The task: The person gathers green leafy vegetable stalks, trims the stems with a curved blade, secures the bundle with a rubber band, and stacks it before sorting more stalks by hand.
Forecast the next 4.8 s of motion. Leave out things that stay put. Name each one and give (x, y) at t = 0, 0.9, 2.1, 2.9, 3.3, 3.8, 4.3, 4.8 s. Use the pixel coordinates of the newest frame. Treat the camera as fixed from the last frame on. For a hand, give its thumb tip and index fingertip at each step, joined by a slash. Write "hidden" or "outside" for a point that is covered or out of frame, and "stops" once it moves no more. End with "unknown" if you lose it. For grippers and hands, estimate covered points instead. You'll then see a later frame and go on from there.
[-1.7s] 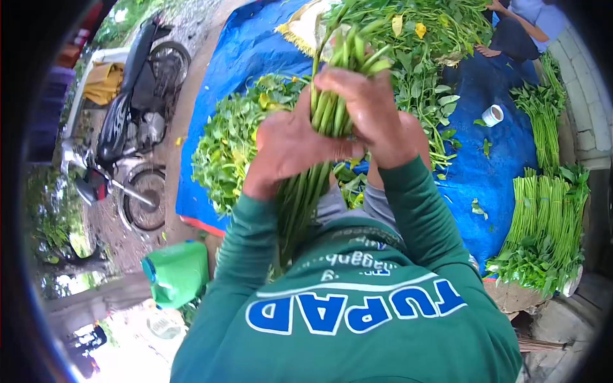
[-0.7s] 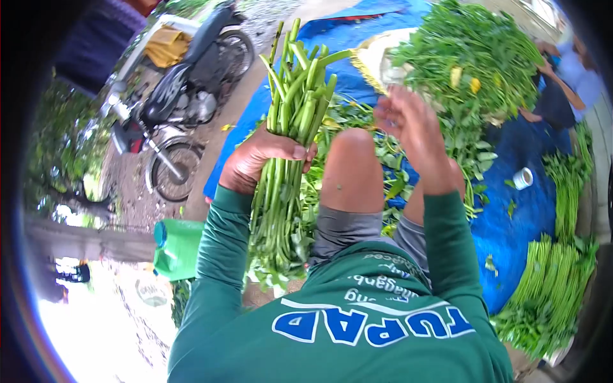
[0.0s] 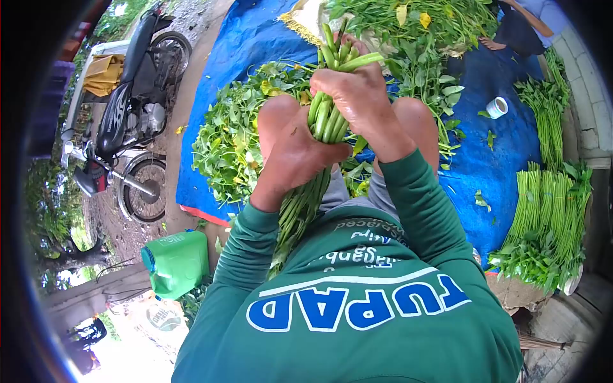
bundle of green leafy stalks: (316, 158) (121, 185) (286, 166) (243, 179) (263, 179) (337, 167) (324, 170) (258, 161)
curved sickle with red-tipped handle: hidden hidden (443, 115) (380, 124) (452, 123) (444, 231) hidden hidden
left hand: (352, 153)/(342, 118) (88, 149)/(88, 140) (304, 159)/(309, 149) (259, 171)/(274, 135) (269, 167)/(282, 161) (361, 154)/(366, 135) (343, 150)/(361, 125) (272, 141)/(286, 113)
right hand: (312, 75)/(323, 43) (479, 154)/(476, 150) (440, 150)/(433, 141) (330, 134)/(323, 126) (445, 141)/(457, 124) (434, 232)/(451, 228) (333, 110)/(330, 58) (292, 38)/(317, 23)

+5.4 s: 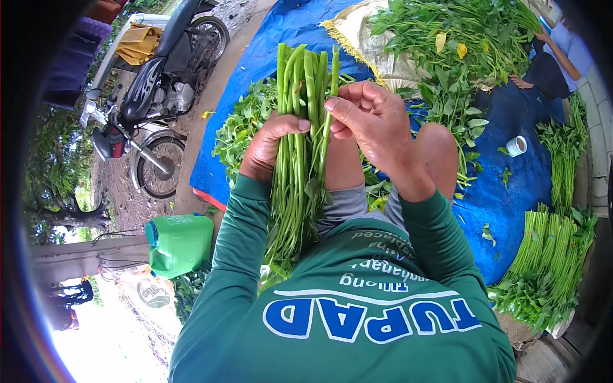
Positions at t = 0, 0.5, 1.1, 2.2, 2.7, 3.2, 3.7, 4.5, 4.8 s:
bundle of green leafy stalks: (299, 158) (305, 157) (306, 158) (293, 178) (324, 167) (194, 142) (121, 132) (412, 210) (416, 204)
left hand: (301, 124)/(319, 104) (329, 135)/(334, 115) (344, 137)/(343, 102) (297, 166)/(322, 147) (362, 163)/(352, 118) (167, 93)/(179, 86) (95, 129)/(92, 103) (420, 207)/(420, 193) (412, 207)/(419, 201)
right hand: (331, 100)/(333, 101) (327, 98)/(345, 91) (293, 67)/(314, 30) (310, 104)/(321, 86) (329, 91)/(342, 64) (388, 67)/(384, 58) (484, 167)/(483, 163) (465, 297)/(465, 294) (465, 288)/(467, 288)

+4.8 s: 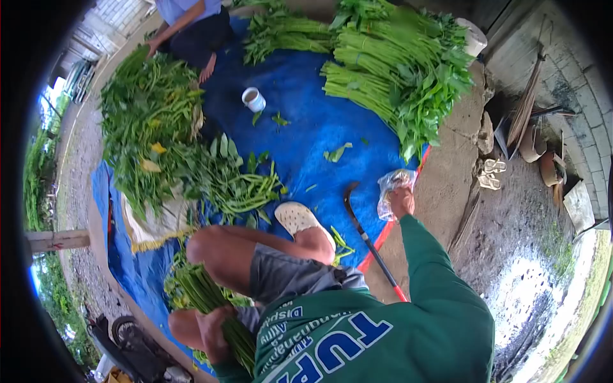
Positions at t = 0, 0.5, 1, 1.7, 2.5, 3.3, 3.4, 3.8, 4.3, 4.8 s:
bundle of green leafy stalks: (222, 311) (213, 314) (205, 319) (203, 322) (213, 318) (215, 309) (213, 307) (212, 308) (226, 300) (206, 297)
left hand: (223, 317)/(221, 308) (224, 318)/(221, 307) (211, 310)/(207, 299) (208, 314)/(202, 298) (224, 311)/(204, 289) (187, 268)/(207, 270) (186, 270)/(203, 279) (194, 275)/(198, 287) (202, 267)/(209, 285) (204, 312)/(208, 318)
right hand: (391, 189)/(393, 185) (403, 181)/(403, 180) (411, 170)/(411, 171) (307, 194)/(300, 184) (189, 306)/(185, 292) (195, 306)/(184, 281) (196, 304)/(186, 279) (197, 306)/(190, 274) (253, 240)/(235, 244) (186, 344)/(172, 342)

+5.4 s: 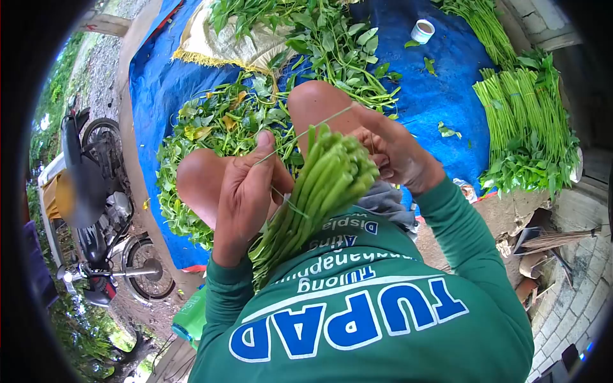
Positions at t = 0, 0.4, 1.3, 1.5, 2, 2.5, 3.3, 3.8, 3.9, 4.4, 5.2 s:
bundle of green leafy stalks: (306, 201) (314, 206) (316, 203) (302, 196) (322, 180) (316, 181) (234, 188) (232, 210) (217, 211) (102, 265) (192, 267)
green rubber band: (299, 207) (308, 204) (325, 199) (309, 185) (330, 174) (328, 170) (231, 160) (231, 178) (215, 168) (54, 237) (180, 239)
left hand: (269, 137)/(294, 184) (329, 222)/(327, 155) (340, 223)/(327, 185) (323, 213)/(317, 168) (340, 199)/(324, 158) (334, 195)/(315, 157) (234, 183)/(257, 153) (222, 206)/(257, 151) (198, 195)/(220, 137) (58, 254)/(60, 196) (195, 260)/(195, 204)
right hand: (354, 107)/(351, 157) (321, 191)/(304, 182) (317, 121)/(317, 118) (381, 91)/(381, 74) (357, 147)/(351, 120) (361, 148)/(352, 134) (253, 127)/(262, 124) (190, 141)/(187, 94) (179, 117)/(186, 71) (80, 219)/(84, 107) (237, 161)/(220, 125)

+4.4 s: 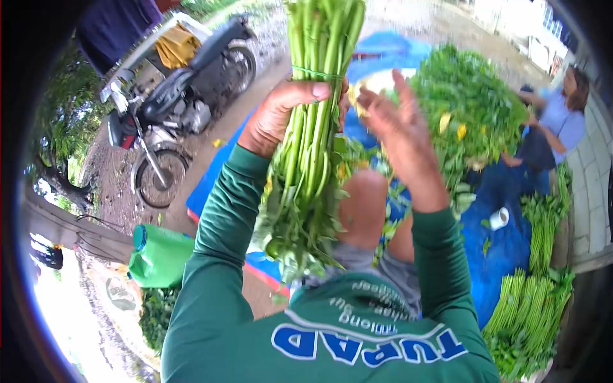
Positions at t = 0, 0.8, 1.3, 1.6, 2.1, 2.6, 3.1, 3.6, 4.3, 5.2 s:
bundle of green leafy stalks: (311, 139) (314, 219) (344, 221) (344, 218) (347, 215) (319, 97) (378, 29) (461, 98) (454, 96) (479, 134)
green rubber band: (317, 75) (344, 200) (370, 204) (371, 203) hidden hidden hidden (535, 18) hidden (529, 83)
left hand: (324, 86)/(349, 81) (351, 220)/(366, 195) (377, 217)/(388, 201) (377, 216)/(385, 199) (374, 233)/(377, 213) (347, 56)/(339, 30) outside (544, 58)/(538, 49) (541, 40)/(542, 37) (538, 26)/(530, 7)
right hand: (356, 113)/(385, 77) (410, 203)/(405, 178) (417, 181)/(416, 175) (412, 164)/(414, 158) (376, 182)/(374, 171) (430, 190)/(429, 169) (476, 226)/(480, 206) (503, 66)/(534, 38) (506, 113)/(549, 68) (504, 132)/(532, 94)

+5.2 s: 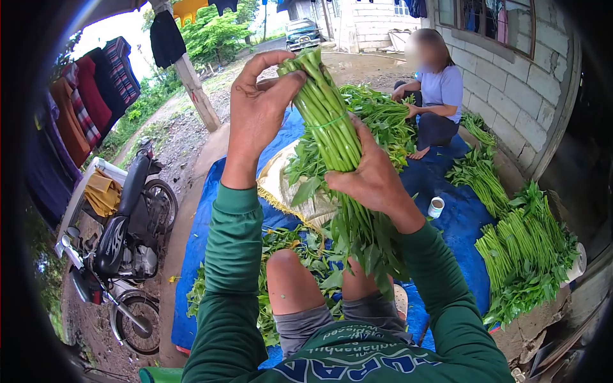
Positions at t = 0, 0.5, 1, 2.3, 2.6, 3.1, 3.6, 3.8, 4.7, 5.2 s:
bundle of green leafy stalks: (347, 172) (343, 169) (383, 169) (439, 239) (467, 258) hidden (547, 224) (547, 224) hidden hidden
left hand: (303, 74)/(295, 59) (311, 85)/(307, 72) (400, 108)/(387, 90) (515, 234)/(514, 199) (530, 254)/(532, 206) (415, 219)/(414, 205) (283, 231)/(280, 230) (277, 242)/(275, 245) (304, 223)/(301, 218) (302, 228)/(298, 221)
right hand: (333, 174)/(349, 119) (332, 172)/(357, 118) (377, 170)/(405, 131) (450, 270)/(486, 239) (479, 281)/(513, 264) (597, 203)/(607, 184) (415, 334)/(418, 330) (407, 343)/(412, 336) (389, 202)/(392, 201) (371, 233)/(376, 233)

